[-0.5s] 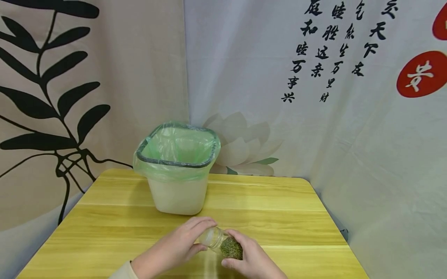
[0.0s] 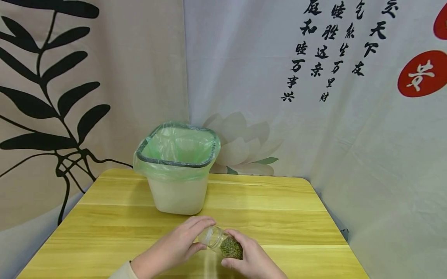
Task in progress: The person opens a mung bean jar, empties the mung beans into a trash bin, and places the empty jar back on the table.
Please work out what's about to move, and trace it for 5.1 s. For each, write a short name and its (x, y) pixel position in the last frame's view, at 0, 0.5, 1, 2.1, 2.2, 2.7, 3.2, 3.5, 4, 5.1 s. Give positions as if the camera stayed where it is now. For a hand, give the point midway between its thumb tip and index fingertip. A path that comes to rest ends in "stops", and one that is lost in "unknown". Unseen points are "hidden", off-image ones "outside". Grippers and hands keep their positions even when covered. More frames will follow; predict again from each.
clear mung bean jar: (228, 244) (228, 243) (230, 241) (238, 238) (239, 238) (241, 236) stops
round translucent jar lid: (207, 235) (204, 234) (198, 232) (170, 238) (168, 238) (161, 240) (157, 241) (155, 242) (153, 244) (152, 245)
left hand: (207, 235) (206, 232) (199, 232) (174, 236) (173, 236) (165, 237) (160, 239) (159, 240) (158, 241) (157, 245)
right hand: (218, 245) (219, 243) (221, 241) (230, 237) (231, 237) (233, 235) stops

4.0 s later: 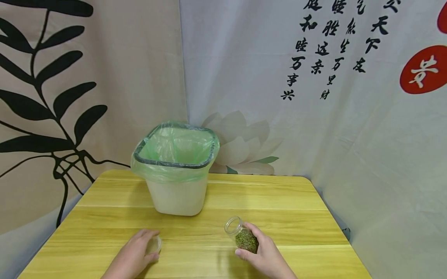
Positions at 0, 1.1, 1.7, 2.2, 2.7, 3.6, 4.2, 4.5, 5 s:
clear mung bean jar: (242, 235) (242, 235) (242, 235) (242, 235) (242, 234) (242, 235) (244, 234) (248, 229) (257, 216)
left hand: (157, 243) (156, 247) (156, 249) (156, 249) (156, 249) (156, 249) (156, 242) (156, 229) (151, 215)
right hand: (234, 235) (234, 235) (234, 235) (234, 235) (234, 235) (234, 235) (236, 233) (239, 229) (249, 217)

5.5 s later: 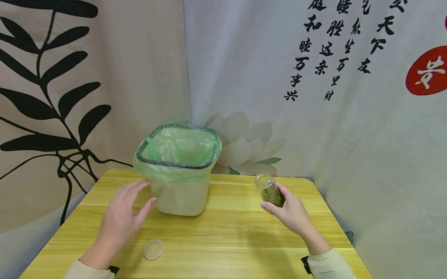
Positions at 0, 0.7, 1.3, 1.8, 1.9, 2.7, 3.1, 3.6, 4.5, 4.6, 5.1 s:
clear mung bean jar: (270, 191) (258, 158) (237, 145) (226, 137) (223, 135) (211, 135) (211, 135) (210, 134) (208, 134) stops
left hand: (147, 191) (146, 165) (160, 162) (160, 168) (161, 170) stops
right hand: (261, 192) (251, 160) (231, 147) (222, 139) (219, 138) (210, 136) (211, 135) (210, 135) (208, 134) (207, 134) (204, 133)

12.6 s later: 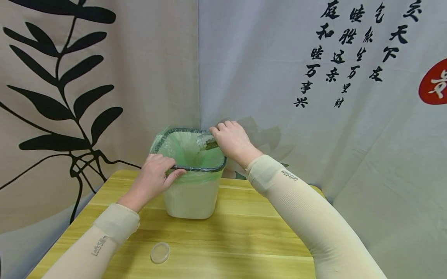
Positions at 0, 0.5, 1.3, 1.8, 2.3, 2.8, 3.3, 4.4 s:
right hand: (211, 133) (210, 133) (210, 133) (209, 133) (209, 133) (208, 132) (206, 132) (196, 131)

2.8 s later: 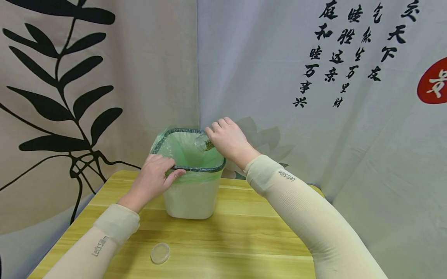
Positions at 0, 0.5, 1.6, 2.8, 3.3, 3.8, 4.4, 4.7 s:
right hand: (208, 132) (205, 132) (196, 131) (194, 136) (194, 136) (195, 131) (202, 139) (205, 141)

